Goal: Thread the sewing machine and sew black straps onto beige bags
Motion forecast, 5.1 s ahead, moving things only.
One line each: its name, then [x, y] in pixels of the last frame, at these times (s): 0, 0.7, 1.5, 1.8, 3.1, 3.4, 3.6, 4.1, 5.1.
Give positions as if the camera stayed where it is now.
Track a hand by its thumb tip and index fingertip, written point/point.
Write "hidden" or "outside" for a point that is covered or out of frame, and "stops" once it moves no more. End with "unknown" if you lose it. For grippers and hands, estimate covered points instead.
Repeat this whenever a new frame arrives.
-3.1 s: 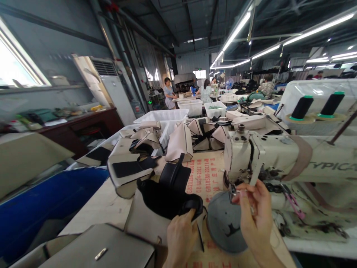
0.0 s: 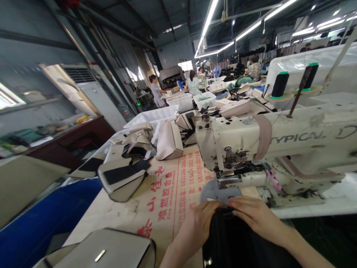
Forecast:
beige bag with black lining and strap: [231, 240] [230, 223] [229, 229] [236, 242] [207, 207] [206, 202] [206, 200] [200, 212] [191, 207]
left hand: [214, 212]/[224, 206] [217, 201]/[225, 193] [215, 198]/[219, 203] [217, 201]/[221, 203] [210, 172]/[213, 175] unknown
right hand: [235, 212]/[226, 206] [230, 202]/[228, 206] [226, 204]/[221, 207] [230, 205]/[220, 199] [221, 183]/[214, 182] [221, 181]/[215, 181] [221, 178]/[215, 179] [217, 184]/[213, 183] [217, 179]/[214, 179]

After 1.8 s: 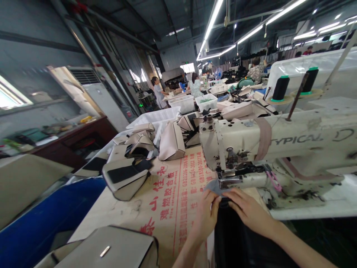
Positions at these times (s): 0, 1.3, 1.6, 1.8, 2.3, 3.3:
beige bag with black lining and strap: [237, 238] [209, 206] [208, 200] [208, 198] [203, 210] [194, 204]
left hand: [219, 199]/[223, 201] [212, 172]/[215, 175] unknown
right hand: [231, 204]/[222, 197] [223, 182]/[216, 182] [223, 180]/[217, 181] [223, 178]/[217, 179] [219, 183]/[215, 183] [219, 178]/[216, 179]

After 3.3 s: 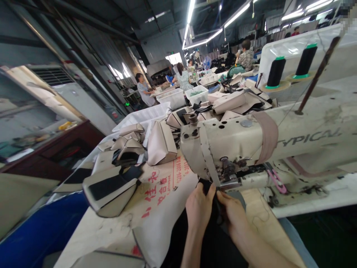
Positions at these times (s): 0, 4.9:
left hand: [212, 185]/[209, 191] [204, 184]/[206, 193]

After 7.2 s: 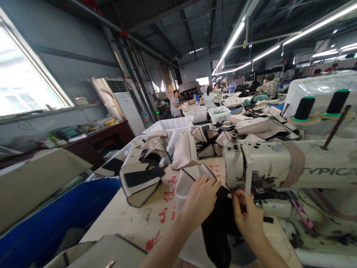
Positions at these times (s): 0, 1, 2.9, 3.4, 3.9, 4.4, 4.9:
beige bag with black lining and strap: [208, 216] [180, 194] [210, 144] stops
beige bag with black lining and strap: [109, 255] [109, 255] hidden outside [223, 265] [242, 264] outside
left hand: [215, 196]/[219, 195] [173, 152]/[175, 150] outside unknown
right hand: [236, 200]/[235, 198] [239, 227]/[235, 214] unknown

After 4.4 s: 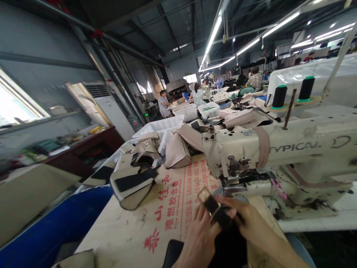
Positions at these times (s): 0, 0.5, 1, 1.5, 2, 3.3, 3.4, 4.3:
beige bag with black lining and strap: [223, 240] [228, 250] [233, 247] [234, 242] [230, 244] [224, 247] [221, 244] [198, 252]
left hand: [213, 225]/[230, 212] [217, 224]/[227, 219] [235, 235]/[231, 222] [232, 225]/[234, 233] [242, 227]/[235, 238] [226, 220]/[232, 215] [222, 216]/[228, 212] [203, 221]/[217, 219]
right hand: [234, 216]/[219, 201] [251, 232]/[231, 212] [253, 234]/[234, 212] [241, 231]/[234, 219] [245, 244]/[248, 248] [235, 216]/[233, 218] [232, 216]/[229, 214] [222, 207]/[220, 211]

